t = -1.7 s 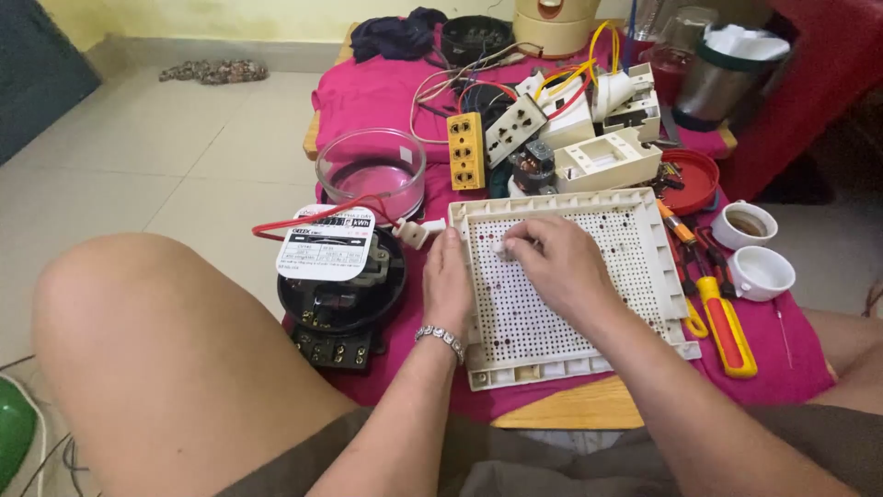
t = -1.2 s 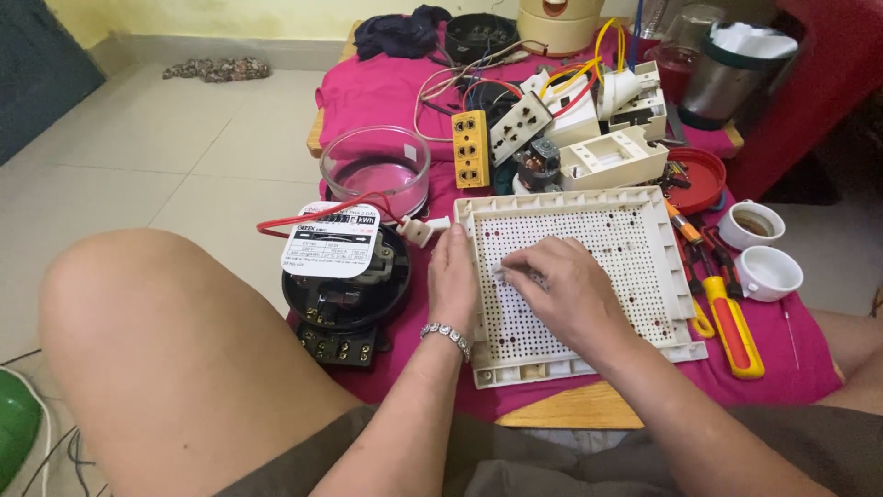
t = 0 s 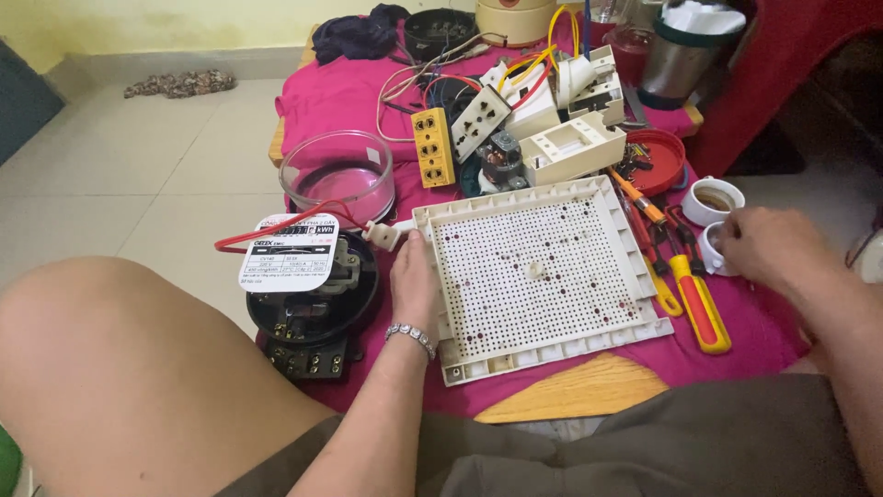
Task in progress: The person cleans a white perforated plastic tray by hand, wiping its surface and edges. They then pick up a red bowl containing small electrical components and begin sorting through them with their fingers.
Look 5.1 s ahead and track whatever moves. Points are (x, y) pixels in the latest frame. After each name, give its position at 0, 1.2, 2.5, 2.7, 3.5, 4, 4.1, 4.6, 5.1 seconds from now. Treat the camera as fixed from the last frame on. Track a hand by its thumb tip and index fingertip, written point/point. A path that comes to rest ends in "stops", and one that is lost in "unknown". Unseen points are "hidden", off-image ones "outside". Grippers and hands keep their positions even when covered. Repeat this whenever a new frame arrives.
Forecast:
left hand: (412, 236)/(429, 241) (411, 234)/(425, 236) (419, 221)/(427, 220) stops
right hand: (730, 247)/(735, 251) (724, 247)/(722, 240) (498, 216)/(499, 212) (583, 201)/(592, 198) (549, 200)/(553, 201) (533, 197)/(534, 201) (564, 198)/(571, 202) (534, 203)/(538, 205) (492, 217)/(492, 219)

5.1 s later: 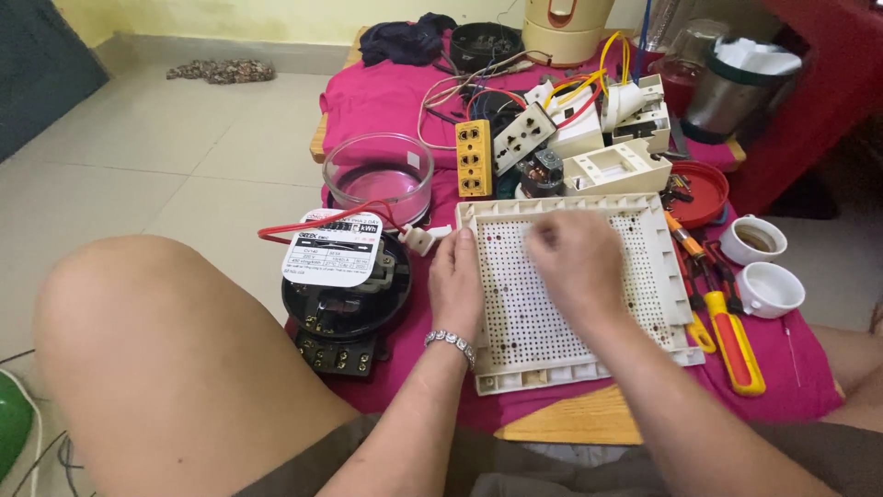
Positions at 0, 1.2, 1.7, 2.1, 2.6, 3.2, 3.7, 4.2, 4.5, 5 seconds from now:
small cleaning wad: hidden hidden hidden hidden (524, 311) (567, 289) hidden hidden hidden hidden
right hand: (537, 230)/(536, 233) (506, 239)/(506, 234) (505, 247)/(502, 242) (503, 349)/(504, 346) (531, 315)/(532, 309) (571, 312)/(561, 289) (560, 282)/(554, 268) (552, 269)/(545, 258) (561, 254)/(558, 245) (583, 240)/(584, 233)

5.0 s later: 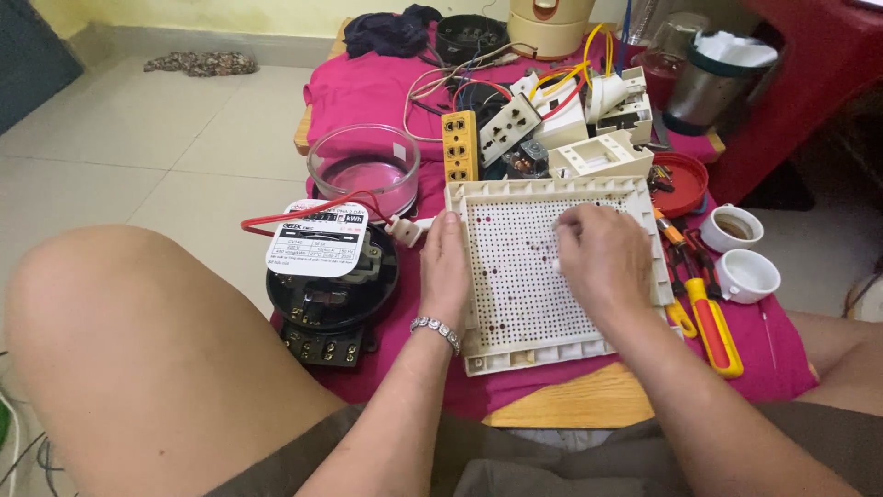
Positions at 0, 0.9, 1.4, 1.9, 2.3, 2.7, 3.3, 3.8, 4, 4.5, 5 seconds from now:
white perforated plastic tray: (557, 275) (558, 272) (556, 270) (557, 269) (559, 270) (561, 274) (549, 235) (544, 234) stops
small cleaning wad: hidden (581, 239) (570, 269) (551, 249) (548, 250) (581, 261) (593, 248) hidden hidden hidden hidden
left hand: (450, 214)/(452, 212) (449, 215)/(451, 211) (447, 212)/(445, 210) (447, 215)/(448, 208) (449, 215)/(450, 209) (472, 215)/(456, 222) (455, 212)/(446, 211) (465, 220)/(464, 218) (460, 221)/(466, 223) stops
right hand: (566, 231)/(567, 224) (592, 245)/(587, 234) (586, 265)/(576, 263) (564, 242)/(554, 244) (559, 242)/(550, 246) (595, 261)/(586, 262) (601, 254)/(599, 243) (586, 234)/(590, 230) (530, 260)/(532, 255) (521, 271)/(519, 267) (506, 287)/(509, 282)

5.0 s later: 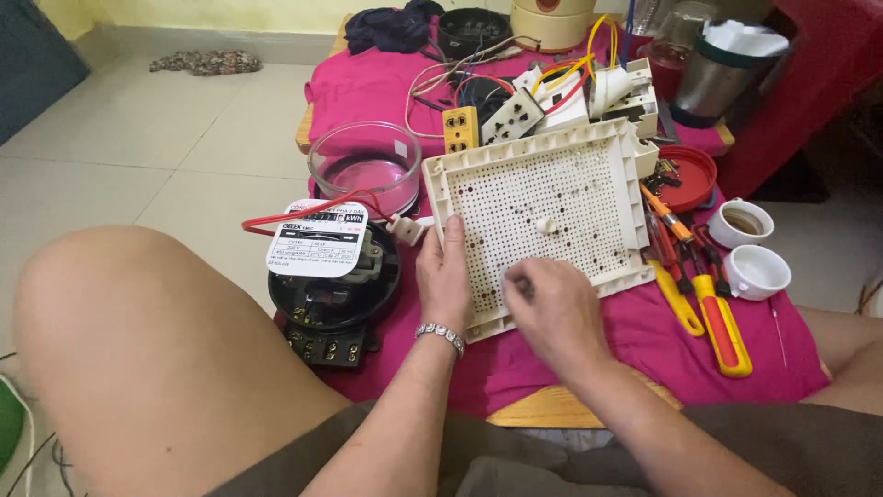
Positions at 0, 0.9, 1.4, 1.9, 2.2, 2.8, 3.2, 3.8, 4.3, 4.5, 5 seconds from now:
left hand: (457, 221)/(464, 225) (454, 221)/(463, 226) (449, 222)/(459, 225) (434, 218)/(452, 218) (435, 219)/(452, 220) (440, 215)/(458, 217) (439, 217)/(457, 220) (442, 216)/(461, 219) (440, 219)/(464, 217) (442, 217)/(465, 216) (440, 213)/(455, 208)
right hand: (506, 285)/(509, 279) (542, 282)/(546, 275) (601, 273)/(604, 268) (539, 289)/(539, 281) (513, 298)/(518, 296) (573, 279)/(578, 275) (508, 310)/(503, 301) (551, 293)/(551, 290) (512, 304)/(517, 305) (488, 311)/(488, 313) (490, 321)/(478, 313)

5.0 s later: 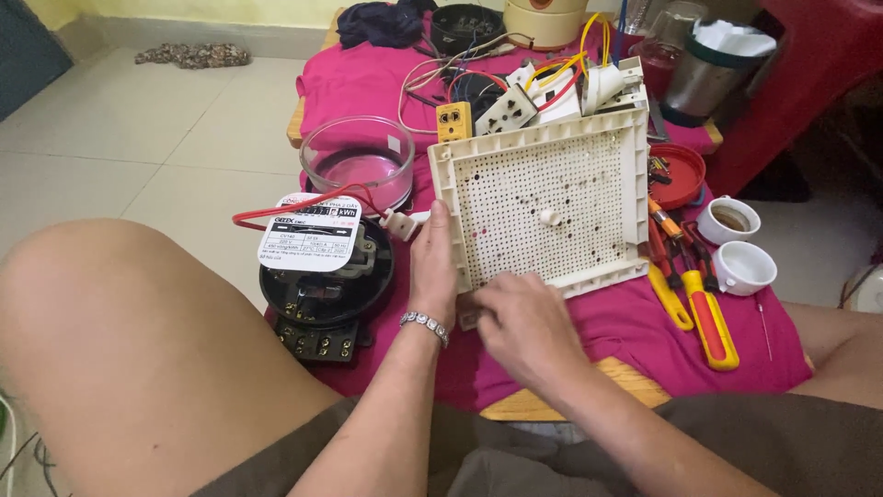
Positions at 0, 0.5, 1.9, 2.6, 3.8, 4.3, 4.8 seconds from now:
small cleaning wad: hidden hidden hidden hidden (604, 273) (611, 268) (635, 256)
left hand: (438, 206)/(453, 202) (441, 204)/(457, 202) (447, 202)/(461, 197) (444, 198)/(455, 198) (465, 208)/(469, 208) (459, 207)/(470, 215) (457, 209)/(467, 217)
right hand: (486, 315)/(475, 307) (521, 306)/(501, 298) (508, 317)/(482, 311) (602, 296)/(577, 281) (622, 302)/(601, 274) (622, 305)/(610, 271) (641, 262)/(658, 267)

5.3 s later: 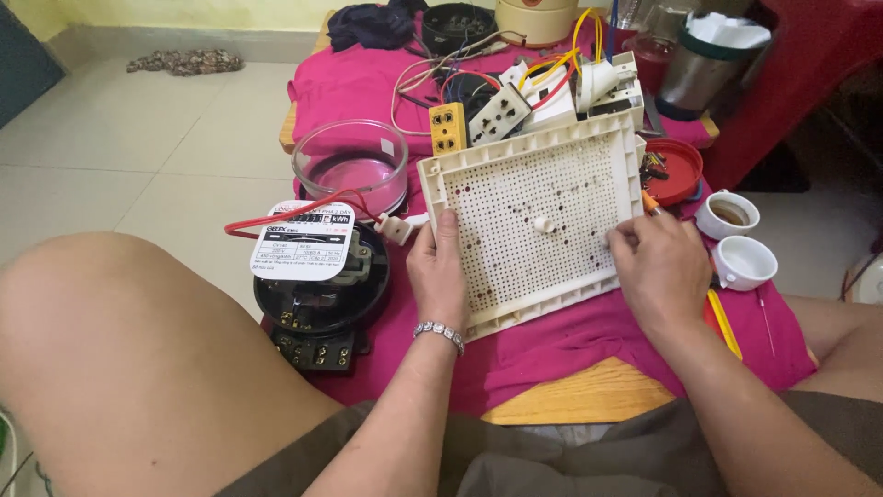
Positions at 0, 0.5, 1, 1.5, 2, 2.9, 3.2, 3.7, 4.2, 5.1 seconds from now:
small cleaning wad: (610, 233) (591, 239) (573, 244) (586, 216) (591, 211) hidden hidden hidden hidden hidden
left hand: (451, 215)/(461, 219) (452, 214)/(463, 217) (452, 216)/(462, 220) (452, 218)/(460, 222) (453, 216)/(461, 218) (452, 215)/(460, 218) (450, 216)/(459, 218) (430, 211)/(439, 213) stops
right hand: (612, 241)/(621, 236) (588, 234)/(592, 226) (577, 248)/(585, 242) (585, 231)/(589, 219) (594, 221)/(594, 212) (595, 250)/(597, 242) (553, 274)/(553, 268) (502, 292)/(507, 284) (487, 286)/(493, 282) (472, 266)/(473, 259)

